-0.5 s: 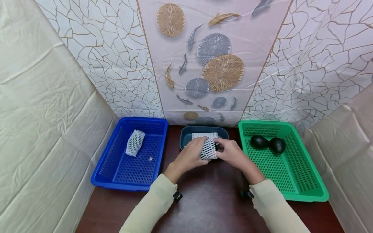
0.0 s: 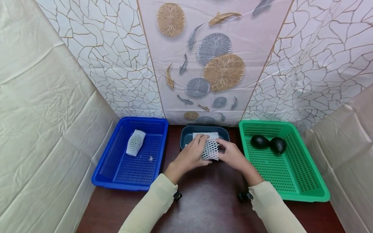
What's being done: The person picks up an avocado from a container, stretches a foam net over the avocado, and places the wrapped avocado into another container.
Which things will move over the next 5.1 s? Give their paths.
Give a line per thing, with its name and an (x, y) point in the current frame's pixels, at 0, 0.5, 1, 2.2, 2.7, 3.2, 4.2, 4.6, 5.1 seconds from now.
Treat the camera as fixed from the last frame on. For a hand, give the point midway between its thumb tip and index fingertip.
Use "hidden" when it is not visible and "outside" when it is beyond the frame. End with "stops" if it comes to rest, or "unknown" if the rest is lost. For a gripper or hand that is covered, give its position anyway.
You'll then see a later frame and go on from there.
avocado wrapped in white foam net: (210, 150) (209, 149) (208, 149) (205, 148) (192, 137) (173, 128) (151, 132) (151, 133) (153, 135)
left hand: (214, 149) (209, 148) (209, 149) (207, 147) (194, 137) (176, 129) (153, 133) (154, 135) (156, 137)
right hand: (218, 146) (220, 144) (219, 145) (216, 144) (213, 142) (196, 150) (168, 164) (166, 166) (165, 167)

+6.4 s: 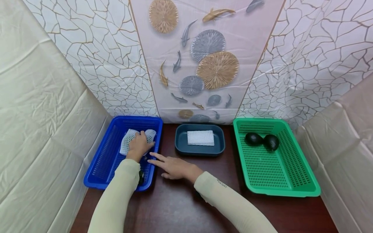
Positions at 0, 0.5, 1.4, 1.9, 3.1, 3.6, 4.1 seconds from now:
avocado wrapped in white foam net: (149, 136) (143, 142) stops
left hand: (152, 137) (152, 133) (158, 126) (168, 124) (199, 148) (198, 153) (197, 154)
right hand: (159, 167) (159, 167) (171, 156) (190, 149) (238, 137) (249, 136) (262, 133)

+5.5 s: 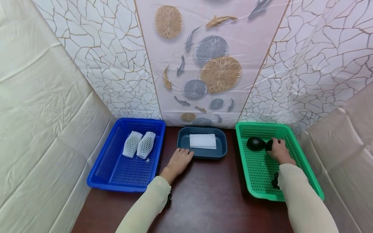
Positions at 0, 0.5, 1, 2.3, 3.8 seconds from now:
dark avocado: (272, 145) (272, 147) (271, 148) (267, 134) (217, 151)
right hand: (273, 144) (276, 145) (276, 147) (268, 132) (219, 149)

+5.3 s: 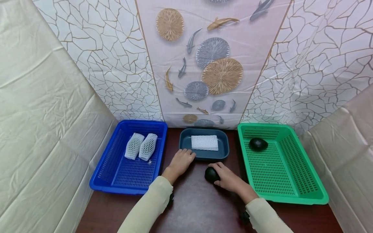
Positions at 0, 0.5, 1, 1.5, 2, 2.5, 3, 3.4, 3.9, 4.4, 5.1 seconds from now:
white foam net sleeve: (205, 142) (205, 142) (205, 142) (205, 142) (205, 142) (205, 142) (205, 142) (207, 141) (207, 141) (206, 141) (209, 135)
left hand: (196, 156) (196, 156) (196, 156) (196, 156) (197, 157) (201, 149) (204, 144) (204, 143) (204, 143) (204, 144) (204, 132)
right hand: (214, 173) (213, 172) (211, 173) (211, 172) (214, 168) (218, 155) (218, 141) (218, 138) (217, 139) (217, 140) (221, 133)

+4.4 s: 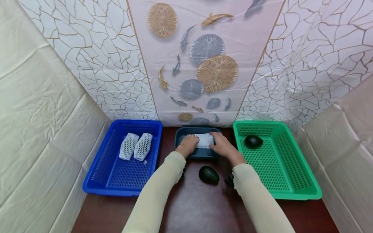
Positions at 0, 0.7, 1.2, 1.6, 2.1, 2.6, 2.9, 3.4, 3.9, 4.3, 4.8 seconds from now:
white foam net sleeve: (202, 140) (204, 133) (205, 130) (206, 130) (207, 134) (209, 138) (211, 138) (213, 138) (211, 139) (209, 142) (212, 144)
left hand: (199, 142) (199, 131) (196, 130) (198, 130) (201, 133) (203, 136) (210, 135) (214, 134) (212, 133) (210, 132) (213, 135)
right hand: (213, 138) (217, 132) (222, 131) (221, 131) (221, 134) (221, 138) (220, 137) (219, 139) (220, 146) stops

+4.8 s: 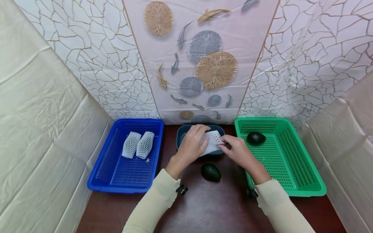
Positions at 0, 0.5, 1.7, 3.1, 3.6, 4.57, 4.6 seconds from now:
white foam net sleeve: (212, 142) (214, 142) (208, 146) (209, 144) (205, 141) (200, 141) (200, 141)
left hand: (213, 133) (215, 139) (206, 134) (213, 143) (206, 140) (202, 140) (202, 140)
right hand: (221, 145) (220, 143) (224, 148) (222, 147) (220, 150) (213, 166) (213, 166)

